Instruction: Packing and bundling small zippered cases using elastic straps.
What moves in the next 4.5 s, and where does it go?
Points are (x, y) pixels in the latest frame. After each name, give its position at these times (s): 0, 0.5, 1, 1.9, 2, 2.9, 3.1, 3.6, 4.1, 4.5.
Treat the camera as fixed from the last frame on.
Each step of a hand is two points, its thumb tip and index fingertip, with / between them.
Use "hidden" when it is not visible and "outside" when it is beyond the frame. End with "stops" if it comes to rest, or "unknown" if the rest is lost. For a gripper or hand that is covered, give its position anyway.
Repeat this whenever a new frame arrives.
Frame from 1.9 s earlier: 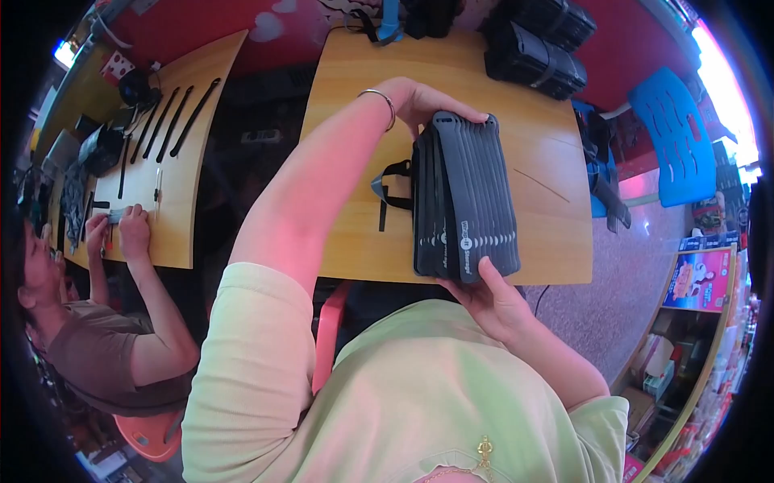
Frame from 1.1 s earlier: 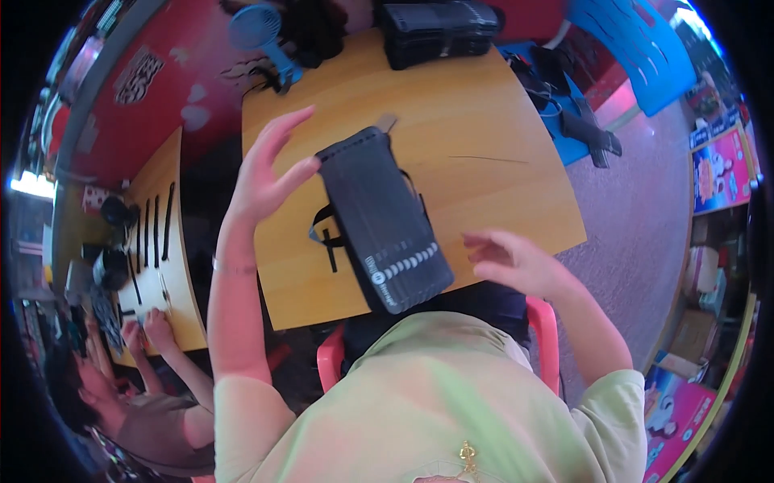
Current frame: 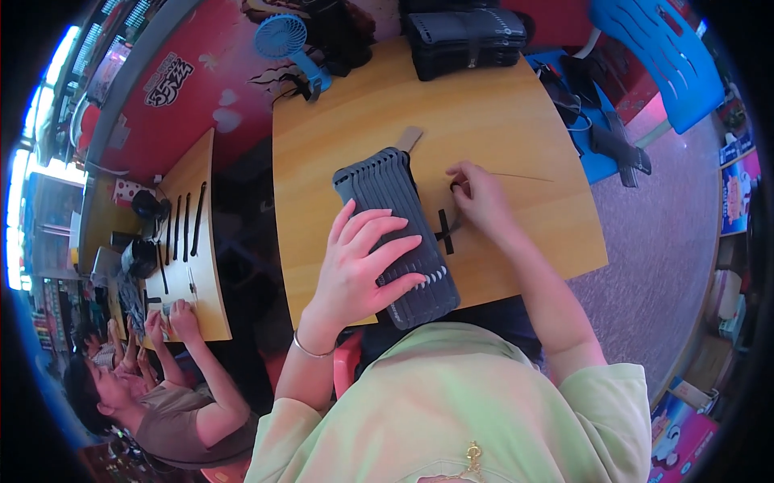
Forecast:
stack of gray case panels with white logos: (397, 235) (401, 236) (409, 235) (415, 232) (414, 232) (402, 239) (403, 238) (401, 238) (394, 239) (412, 237)
black elastic strap: (447, 227) (468, 222) (350, 247) stops
left hand: (421, 274)/(415, 242) (414, 288)/(407, 253) (315, 269)/(322, 207) unknown
right hand: (459, 182)/(455, 171) (488, 206)/(493, 200) (462, 212)/(450, 172) (431, 205)/(427, 181) (441, 200)/(422, 182) (431, 209)/(433, 172) (459, 160)/(446, 141) (438, 164)/(418, 149) (411, 175)/(407, 153) (383, 190)/(408, 147)

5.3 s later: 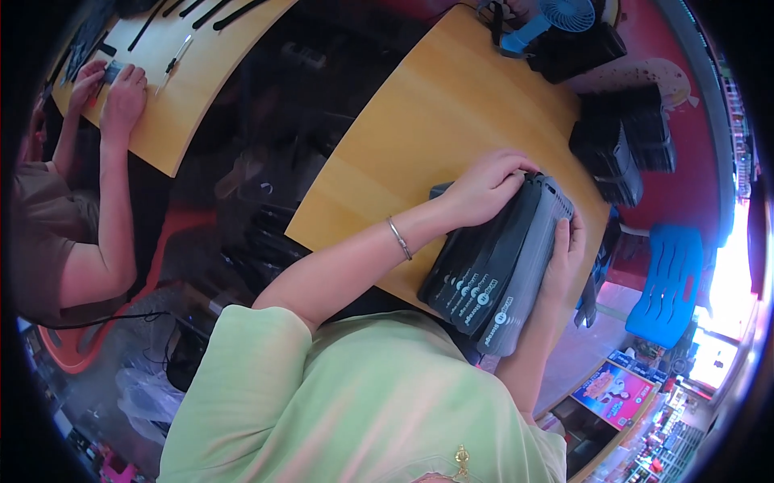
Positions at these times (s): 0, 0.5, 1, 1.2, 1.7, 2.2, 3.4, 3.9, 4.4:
stack of gray case panels with white logos: (522, 263) (526, 263) (497, 253) (492, 247) (494, 245) (495, 246) (528, 265) (525, 265) (523, 259)
stack of black case panels: (472, 256) (473, 256) (463, 258) hidden hidden hidden (490, 235) (486, 233) (479, 233)
left hand: (523, 177)/(537, 168) (526, 187)/(536, 168) (502, 178)/(512, 160) (501, 173)/(508, 150) (500, 173)/(513, 147) (505, 175)/(518, 151) (533, 162)/(539, 163) (529, 173)/(516, 169) (522, 168)/(512, 167)
right hand: (563, 215)/(572, 200) (579, 227)/(572, 208) (537, 242)/(553, 222) (530, 244)/(559, 222) (530, 240)/(567, 220) (526, 236)/(571, 207) (561, 255)/(561, 229) (559, 252)/(562, 227) (554, 245)/(568, 218)

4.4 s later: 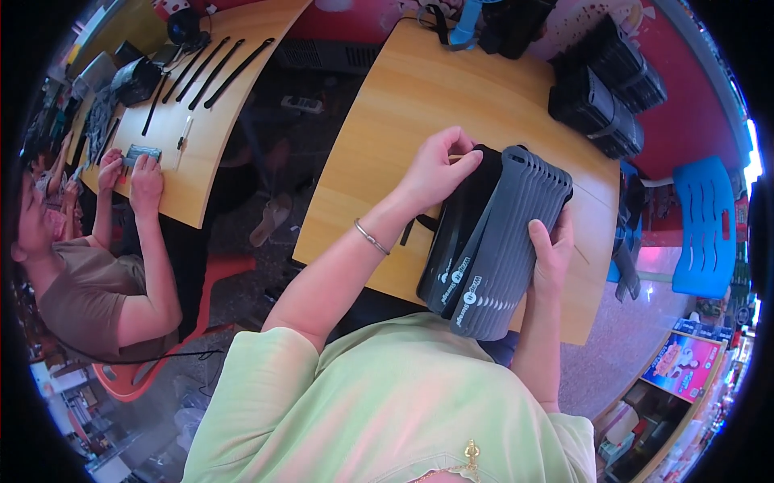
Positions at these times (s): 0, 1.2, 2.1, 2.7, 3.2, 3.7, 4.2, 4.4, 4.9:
stack of gray case panels with white logos: (510, 239) (497, 235) (494, 237) (514, 218) (552, 226) (587, 194) (576, 167) (570, 157) (553, 141)
stack of black case panels: (460, 223) (449, 241) (453, 228) (481, 246) (484, 232) stops
left hand: (484, 151)/(475, 153) (470, 142)/(475, 151) (456, 280)/(440, 275) stops
right hand: (534, 216)/(551, 185) (515, 202)/(543, 167) (473, 320)/(494, 276) (517, 290)/(536, 265) (575, 297)/(557, 267) (624, 279)/(619, 248) (622, 225)/(609, 216) (613, 206)/(600, 199) (606, 163)/(592, 161)

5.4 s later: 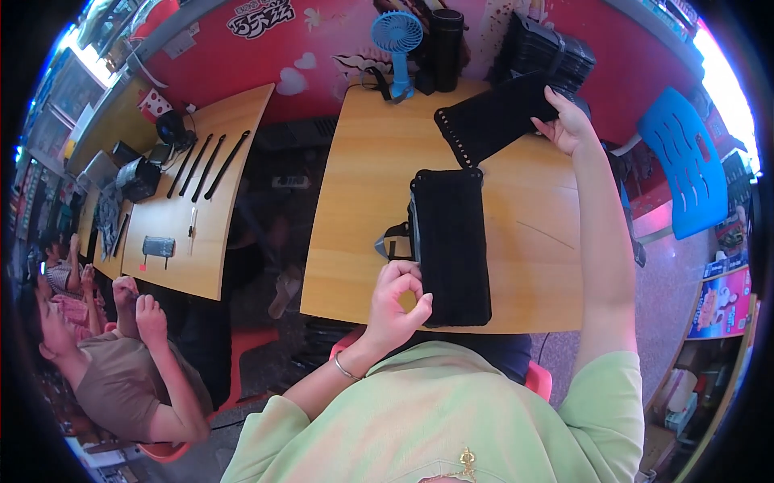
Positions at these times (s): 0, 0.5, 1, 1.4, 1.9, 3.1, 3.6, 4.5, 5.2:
stack of gray case panels with white logos: (496, 117) (475, 95) (500, 97) (472, 231) (463, 245) (456, 245) (454, 243) (449, 244) (445, 246)
stack of black case panels: (451, 246) (451, 245) (451, 247) (431, 255) (429, 257) (423, 262) (419, 257) hidden hidden
left hand: (432, 295)/(418, 296) (434, 294)/(420, 296) (423, 286)/(414, 284) (408, 250)/(405, 221) (418, 250)/(411, 212) (417, 248)/(417, 212) (414, 246)/(416, 211) (399, 207)/(410, 184) (411, 211)/(403, 184)
right hand: (547, 82)/(541, 84) (524, 56)/(521, 60) (556, 112)/(544, 93) (497, 286)/(487, 263) (479, 302)/(470, 280) (468, 310)/(457, 287) (462, 321)/(455, 293) unknown

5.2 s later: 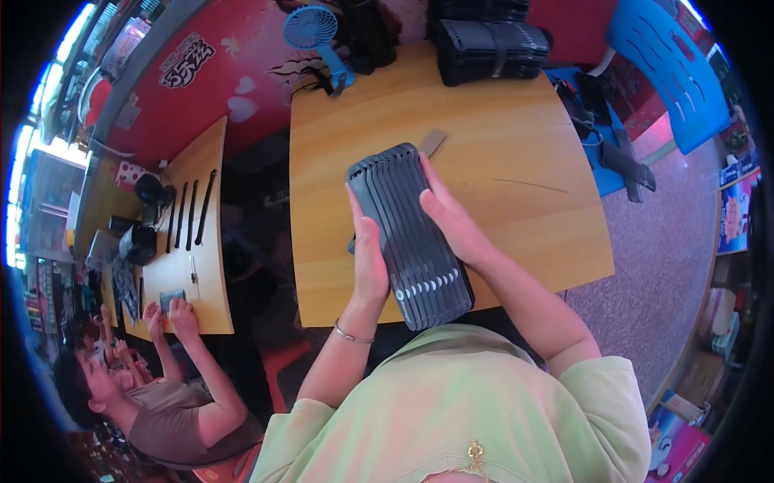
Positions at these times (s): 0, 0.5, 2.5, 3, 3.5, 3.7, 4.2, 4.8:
black elastic strap: (352, 245) (352, 245) (389, 260) (388, 260) (381, 258) (374, 260) (357, 263) (390, 251)
left hand: (357, 213)/(354, 181) (335, 219)/(354, 182) (375, 227)/(372, 220) (375, 223)/(376, 216) (363, 218)/(360, 213) (345, 233)/(345, 231) (335, 265)/(336, 251) (388, 260)/(389, 251)
right hand: (430, 186)/(425, 156) (448, 180)/(436, 153) unknown

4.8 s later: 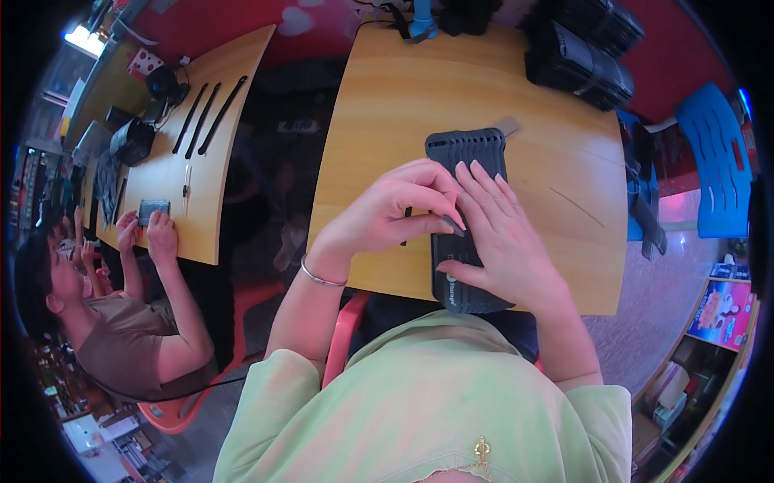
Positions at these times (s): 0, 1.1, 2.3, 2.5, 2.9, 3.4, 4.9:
black elastic strap: (451, 223) (478, 219) (482, 216) (507, 203) (495, 199) (509, 223) (492, 216)
left hand: (449, 234)/(456, 225) (479, 222)/(486, 210) (477, 231)/(481, 212) (469, 225)/(474, 214) (469, 228)/(474, 214) (468, 229)/(474, 217) (483, 258)/(496, 230)
right hand: (453, 260)/(462, 180) (452, 270)/(486, 152) (494, 212)/(498, 179) (515, 205)/(515, 185) (500, 202)/(502, 181) (520, 192)/(508, 188) (502, 208)/(515, 197)

